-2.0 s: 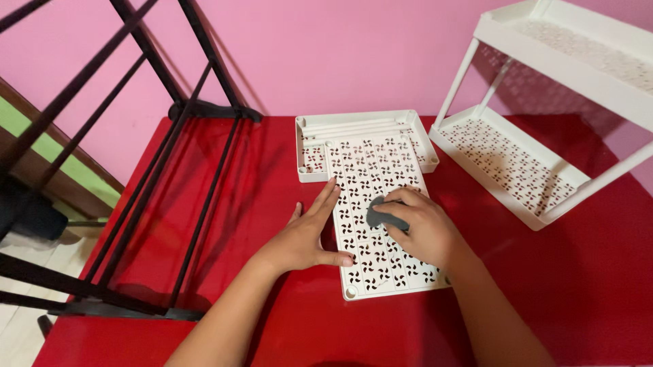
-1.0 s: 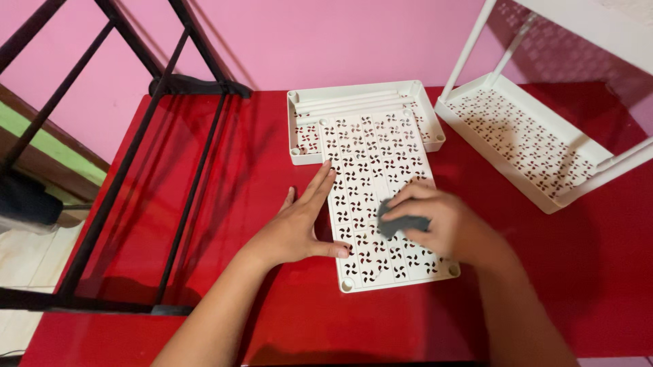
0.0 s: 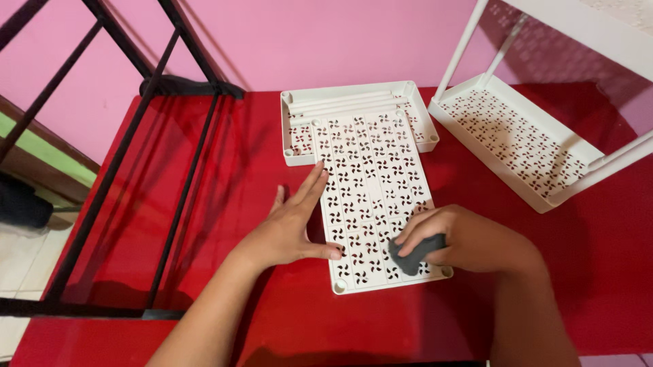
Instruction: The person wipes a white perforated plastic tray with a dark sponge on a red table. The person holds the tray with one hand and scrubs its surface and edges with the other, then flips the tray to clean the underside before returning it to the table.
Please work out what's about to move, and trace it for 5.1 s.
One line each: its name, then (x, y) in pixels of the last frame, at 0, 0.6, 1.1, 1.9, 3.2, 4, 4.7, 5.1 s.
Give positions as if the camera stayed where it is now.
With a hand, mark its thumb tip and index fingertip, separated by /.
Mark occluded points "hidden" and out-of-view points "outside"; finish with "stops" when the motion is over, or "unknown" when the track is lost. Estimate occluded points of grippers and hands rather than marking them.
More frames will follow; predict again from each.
dark gray sponge: (413, 253) (386, 271) (391, 217) (391, 207) (385, 213) (382, 227) (384, 237) (386, 233)
white perforated plastic tray: (374, 196) (343, 200) stops
left hand: (340, 261)/(322, 171) (343, 239)/(343, 222) (336, 229)/(337, 220) (333, 236)/(338, 226) (335, 232)/(332, 228) (349, 246)/(346, 242) (330, 261)/(329, 260) (330, 249)/(326, 246)
right hand: (431, 263)/(396, 255) (398, 289)/(371, 276) (388, 230)/(376, 207) (392, 219)/(385, 196) (389, 227)/(379, 204) (383, 241)/(369, 218) (387, 249)/(372, 228) (389, 247)/(374, 224)

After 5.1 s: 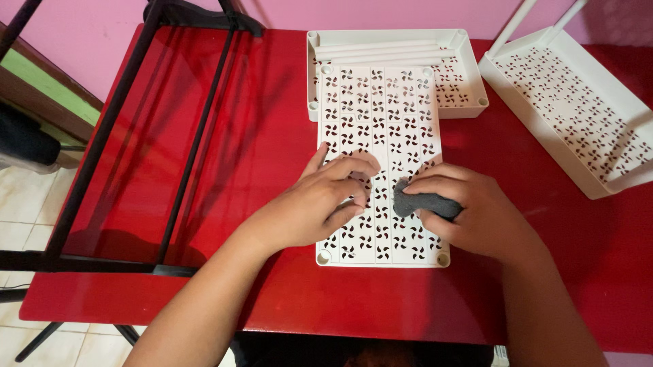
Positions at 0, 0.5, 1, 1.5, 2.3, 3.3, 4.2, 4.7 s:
left hand: (358, 215)/(354, 211) (346, 217)/(350, 211) (350, 196)/(349, 194) (355, 201)/(361, 191) (368, 196)/(365, 193) (358, 221)/(354, 218) (347, 261)/(348, 255) (357, 228)/(352, 227)

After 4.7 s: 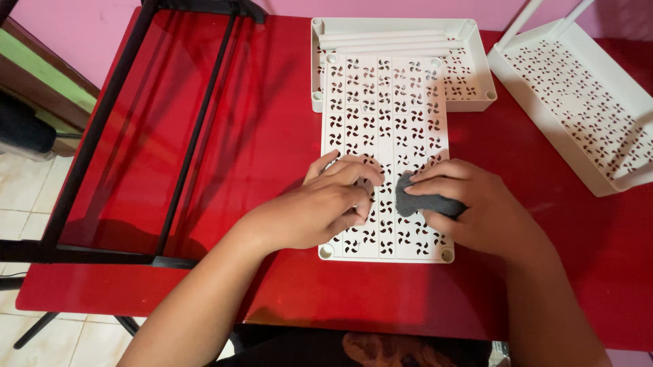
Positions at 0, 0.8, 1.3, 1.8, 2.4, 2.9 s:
dark gray sponge: (425, 200) (426, 194) (424, 191) (423, 186) (417, 209) (423, 206)
left hand: (359, 221)/(355, 220) (384, 220)/(380, 210) (455, 365)/(450, 351) (462, 318)/(460, 306) (462, 302)/(465, 289) (451, 282)/(457, 268)
right hand: (428, 218)/(412, 191) (426, 209)/(414, 183) (415, 208)/(411, 181) (408, 208)/(413, 171) (428, 224)/(403, 202) (429, 221)/(410, 199)

